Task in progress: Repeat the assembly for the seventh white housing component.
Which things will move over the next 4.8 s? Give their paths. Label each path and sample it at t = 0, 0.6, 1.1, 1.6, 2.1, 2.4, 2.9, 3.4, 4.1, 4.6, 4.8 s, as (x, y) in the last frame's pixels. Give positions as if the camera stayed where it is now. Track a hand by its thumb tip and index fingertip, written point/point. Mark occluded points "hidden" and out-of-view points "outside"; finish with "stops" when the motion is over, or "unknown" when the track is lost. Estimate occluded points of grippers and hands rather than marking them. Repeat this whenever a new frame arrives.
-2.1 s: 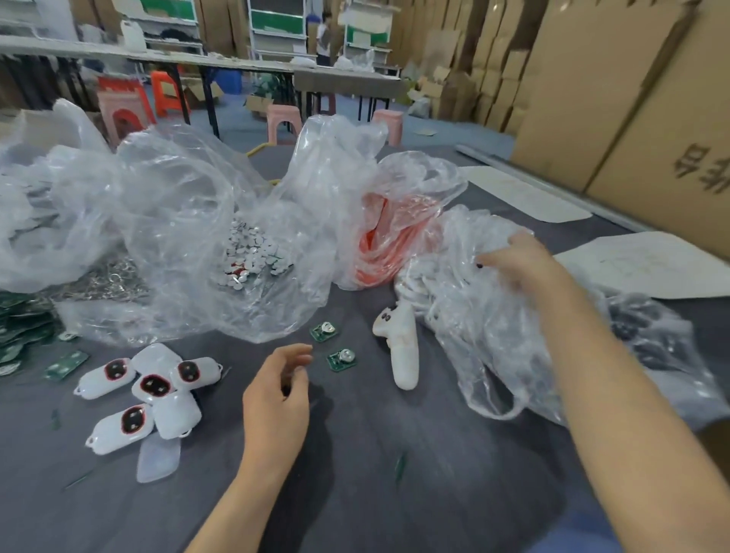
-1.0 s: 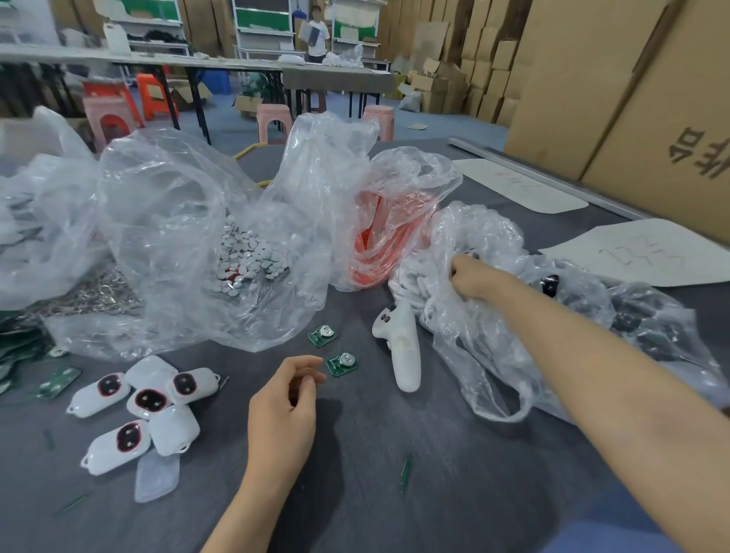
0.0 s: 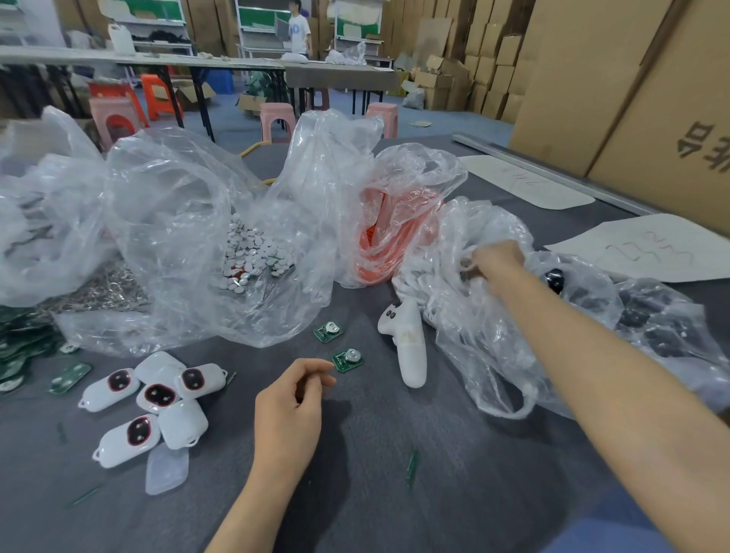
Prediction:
white housing shell with holes: hidden hidden hidden (392, 245) (392, 237) (391, 252) (362, 295) (317, 363) (261, 428) (271, 424) (273, 426)
red oval trim ring: hidden hidden hidden hidden hidden hidden hidden (306, 342) (309, 383) (319, 379) (322, 378)
left hand: (313, 379)/(335, 371) (317, 382)/(339, 373) (319, 390)/(344, 377) (318, 385)/(342, 379) (311, 390)/(335, 382) (312, 389)/(337, 383) (313, 389)/(337, 382) (334, 369)/(306, 347) (216, 444)/(248, 432) (288, 431)/(265, 389) (277, 434)/(262, 387)
right hand: (478, 257)/(479, 253) (378, 200)/(387, 214) (366, 242)/(368, 246) (382, 219)/(384, 228) (376, 220)/(379, 220) (375, 241)/(371, 236) (380, 242)/(372, 243) (303, 338)/(305, 339) (308, 374)/(297, 374) (305, 379)/(298, 364) (312, 386)/(310, 361)

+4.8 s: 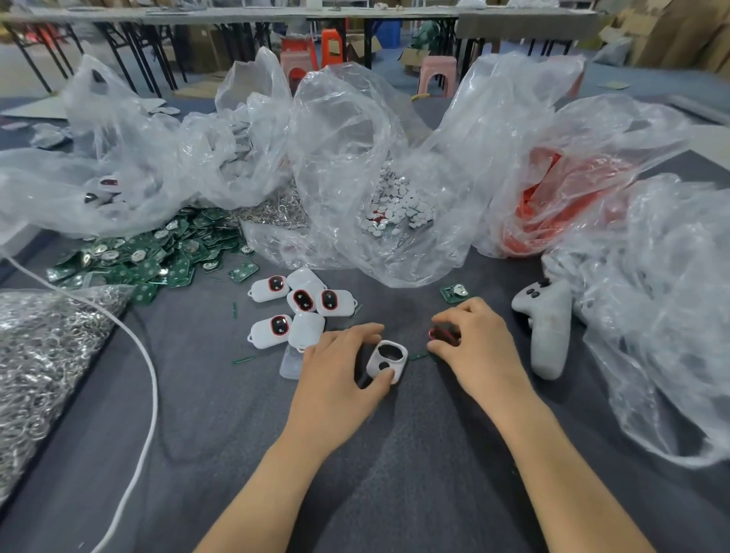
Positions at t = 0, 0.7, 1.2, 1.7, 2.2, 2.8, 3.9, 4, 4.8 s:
red oval trim ring: (439, 335) (388, 350) (388, 349) (387, 348) (393, 349) (394, 348) (392, 349) (392, 349) (398, 353)
left hand: (389, 369)/(385, 323) (387, 365)/(383, 321) (383, 372)/(384, 323) (383, 369)/(386, 327) (382, 369)/(389, 347) (397, 372)/(394, 353) (395, 376)/(393, 355) (396, 377)/(390, 362) (404, 365)/(393, 350)
right hand: (428, 340)/(431, 315) (384, 360)/(383, 343) (381, 357)/(380, 341) (381, 360)/(384, 347) (396, 363)/(386, 344) (396, 361)/(391, 350) (401, 362)/(396, 346) (401, 361)/(396, 343) (394, 347)/(401, 350)

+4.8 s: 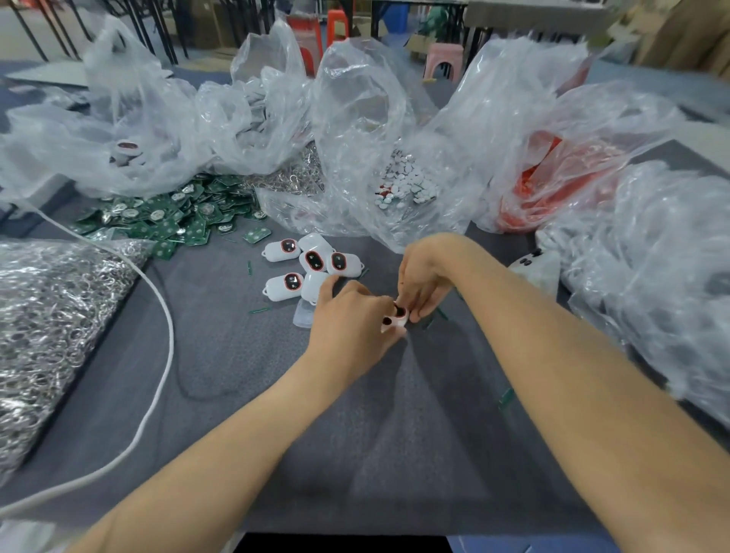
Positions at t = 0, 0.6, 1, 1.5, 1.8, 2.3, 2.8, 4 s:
white housing shell with holes: (395, 318) (416, 293) (415, 296) (413, 300) (414, 291) (411, 290) (411, 283) (395, 291)
red oval trim ring: (399, 310) (423, 287) (423, 294) (421, 298) (420, 286) (415, 281) (416, 280) hidden
black oval button insert: hidden hidden hidden outside (687, 262) (421, 272) (427, 271) (425, 280)
left hand: (404, 319)/(394, 308) (429, 288)/(423, 254) (422, 296)/(436, 273) (418, 298)/(432, 279) (415, 283)/(416, 264) (411, 282)/(418, 266) (413, 279)/(416, 262) (395, 277)/(411, 260)
right hand: (396, 305)/(402, 309) (518, 300)/(511, 291) outside outside (682, 264)/(683, 243) (423, 281)/(425, 259) (427, 278)/(434, 268) (429, 284)/(428, 272)

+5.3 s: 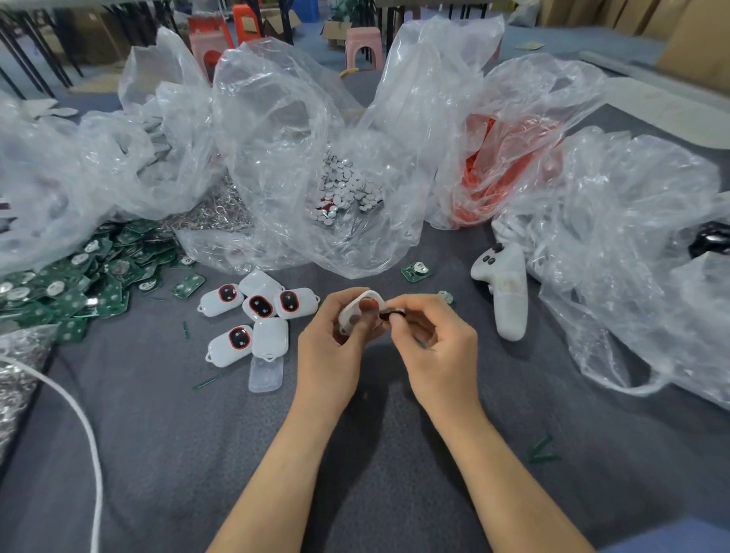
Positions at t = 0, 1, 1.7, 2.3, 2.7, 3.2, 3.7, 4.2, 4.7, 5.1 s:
white housing shell with holes: (360, 312) (374, 328) (376, 333) (373, 334) (375, 333) (375, 333) (384, 326) (401, 313) (403, 313) (397, 315)
black oval button insert: (392, 312) (384, 324) (385, 329) (384, 330) (384, 329) (384, 332) (391, 325) (409, 314) stops
white remote with red-ringed button: (261, 306) (261, 306) (261, 306) (261, 306) (261, 306) (263, 300) (324, 319) (353, 331) (351, 346) (351, 346)
left hand: (374, 307)/(374, 295) (386, 335)/(394, 315) (384, 341)/(384, 331) (383, 343)/(385, 331) (383, 343)/(385, 330) (261, 295)/(242, 301) (317, 300)/(320, 291) (346, 332)/(353, 300) (270, 313)/(286, 281) (259, 341)/(238, 315)
right hand: (396, 315)/(387, 302) (382, 325)/(388, 296) (382, 333)/(381, 323) (382, 338)/(381, 319) (383, 334)/(385, 316) (383, 331)/(377, 318) (390, 321)/(385, 311) (409, 307)/(406, 297) stops

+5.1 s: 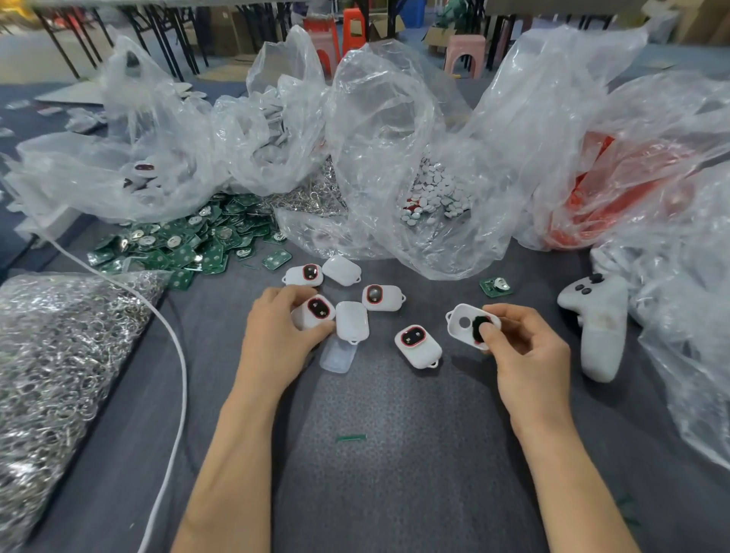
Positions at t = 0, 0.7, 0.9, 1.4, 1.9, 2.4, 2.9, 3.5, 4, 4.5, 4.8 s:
white remote with red-ringed button: (341, 270) (341, 270) (341, 270) (335, 266) (338, 289) stops
white remote with red-ringed button: (313, 312) (308, 331) stops
white remote with red-ringed button: (351, 322) (351, 322) (351, 322) (351, 322) (351, 322) (351, 322) (351, 322) (351, 322) (368, 322) (377, 366) (380, 365)
left hand: (332, 322)/(318, 294) (314, 290)/(284, 299) (313, 270)/(331, 247) (329, 255)/(345, 259) (303, 252)/(341, 249) (299, 285)/(325, 258) (347, 297)/(346, 268) (373, 311)/(410, 283) (346, 318)/(375, 321) (371, 325)/(393, 316) (398, 368)/(386, 342)

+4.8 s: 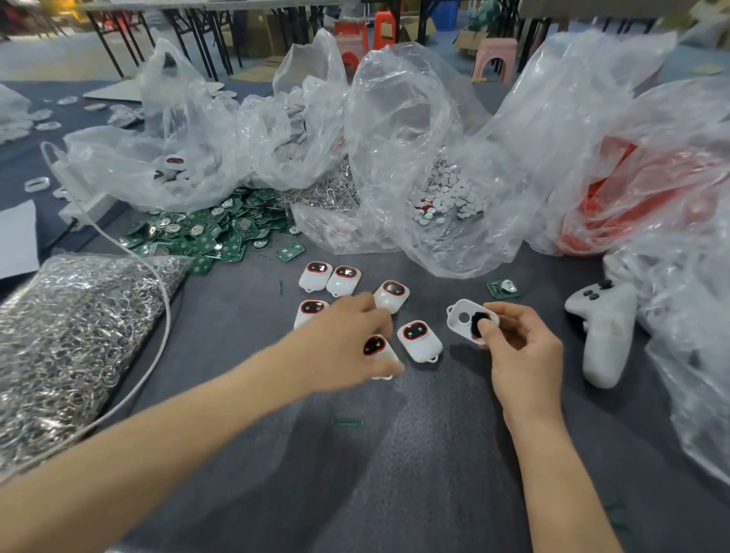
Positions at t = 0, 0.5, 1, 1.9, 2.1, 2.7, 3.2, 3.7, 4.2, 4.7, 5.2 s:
white housing shell with holes: (472, 322) (520, 303) (566, 303) (465, 316) (461, 320) (463, 316) (462, 320) (466, 329) (466, 329) (478, 331) (453, 330)
red oval trim ring: hidden hidden hidden hidden hidden (468, 311) (472, 320) (480, 328) (479, 327) hidden hidden
black oval button insert: (480, 324) (527, 309) (573, 312) (473, 321) (469, 327) (468, 311) (472, 320) (480, 328) (479, 327) (470, 326) (461, 326)
white remote with red-ringed button: (420, 341) (453, 352) (584, 272) (593, 269) stops
white remote with red-ringed button: (380, 356) hidden hidden (361, 349) stops
left hand: (397, 360)/(388, 335) (455, 355)/(473, 334) (556, 274)/(556, 277) (459, 313)/(470, 300) (454, 317)/(464, 315) (464, 319)/(455, 311) (468, 332)/(463, 301) (471, 334)/(479, 307) (470, 332)/(477, 307) (455, 295)/(467, 302) (461, 326)/(472, 309)
right hand: (481, 318)/(482, 311) (536, 306)/(542, 292) (583, 314)/(593, 299) (475, 319)/(486, 296) (463, 328)/(472, 308) (471, 332)/(467, 317) (471, 323)/(490, 299) (473, 329)/(478, 310) (471, 327)/(482, 302) (481, 329)/(490, 314) (476, 337)/(474, 305)

